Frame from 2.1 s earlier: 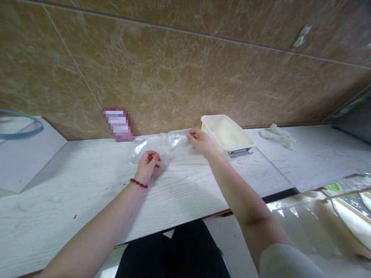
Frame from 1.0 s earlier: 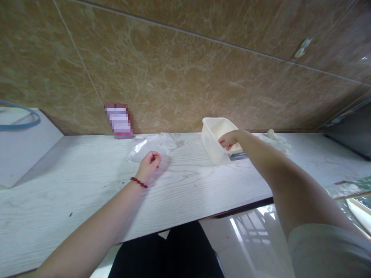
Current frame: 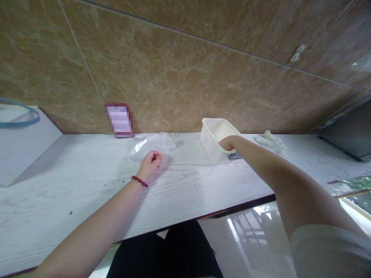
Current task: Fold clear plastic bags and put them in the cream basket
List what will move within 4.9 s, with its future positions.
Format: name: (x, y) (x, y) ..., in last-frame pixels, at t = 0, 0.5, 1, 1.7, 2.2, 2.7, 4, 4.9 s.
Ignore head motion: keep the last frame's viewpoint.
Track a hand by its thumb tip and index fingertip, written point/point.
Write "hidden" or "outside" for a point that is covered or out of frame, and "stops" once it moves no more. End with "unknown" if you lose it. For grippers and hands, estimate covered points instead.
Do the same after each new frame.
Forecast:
left hand: (163, 156)/(161, 157) (163, 156)/(161, 157) (161, 156)/(160, 157) (156, 170)/(157, 159) (155, 162)/(156, 161) (155, 157)/(154, 159) stops

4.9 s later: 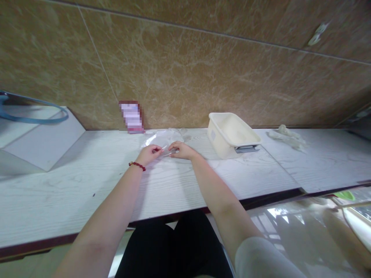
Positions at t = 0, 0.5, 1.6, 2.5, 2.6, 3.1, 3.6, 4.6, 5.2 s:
clear plastic bag: (163, 144) (163, 144) (162, 143) (162, 141) (162, 141) (162, 141) (162, 140) (151, 137) (132, 134)
left hand: (164, 151)/(163, 152) (164, 150)/(163, 151) (161, 146)/(161, 148) (161, 149)/(163, 147) (161, 149)/(162, 145) (157, 146)/(161, 140) (156, 143)/(160, 135) (142, 141)/(134, 126) (125, 138)/(105, 124)
right hand: (170, 157)/(168, 151) (170, 155)/(169, 154) (170, 155)/(168, 151) (163, 159)/(160, 153) stops

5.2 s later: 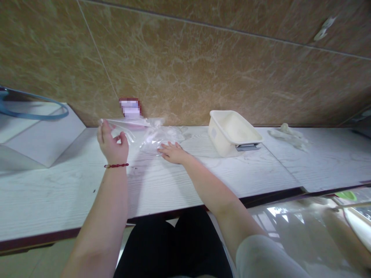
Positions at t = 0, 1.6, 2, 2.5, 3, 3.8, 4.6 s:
clear plastic bag: (132, 131) (87, 139) (115, 137) (136, 141) (153, 150) (163, 152) (152, 177)
left hand: (125, 135)/(105, 120) (101, 140)/(71, 126) (121, 134)/(117, 125) (146, 140)/(141, 126) (166, 151)/(172, 141) (148, 143)/(148, 143) (118, 133)/(113, 129)

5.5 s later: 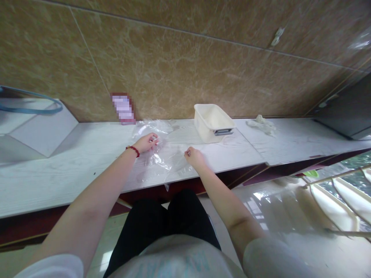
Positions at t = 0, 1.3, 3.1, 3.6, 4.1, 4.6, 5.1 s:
left hand: (160, 142)/(158, 140) (166, 184)/(168, 184) (144, 150)/(145, 147) (154, 160)/(152, 161) (156, 160)/(151, 162) (160, 157)/(155, 162) (151, 158)/(145, 163)
right hand: (186, 153)/(187, 153) (191, 154)/(193, 150) (175, 187)/(170, 177) (176, 187)/(170, 177) unknown

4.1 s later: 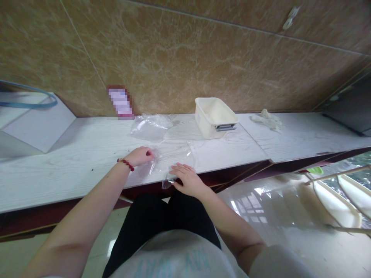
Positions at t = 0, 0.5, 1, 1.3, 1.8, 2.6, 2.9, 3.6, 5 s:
left hand: (155, 156)/(150, 158) (159, 154)/(154, 158) (150, 155)/(143, 159) (146, 153)/(143, 156) (145, 156)/(143, 154) (138, 156)/(137, 153) (138, 158)/(138, 155) (163, 185)/(166, 183) (159, 181)/(161, 179)

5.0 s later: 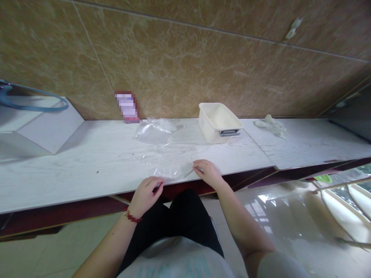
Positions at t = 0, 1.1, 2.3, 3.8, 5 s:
clear plastic bag: (169, 164) (171, 156) (172, 152) (176, 152) (166, 151)
left hand: (162, 186)/(165, 184) (162, 143)/(161, 144) (162, 140)/(161, 141) (169, 144)/(169, 137) (150, 140)/(151, 138)
right hand: (195, 169)/(192, 168) (194, 154)/(193, 154) (194, 148)/(194, 149) (195, 148)/(196, 150) (185, 149)/(184, 146)

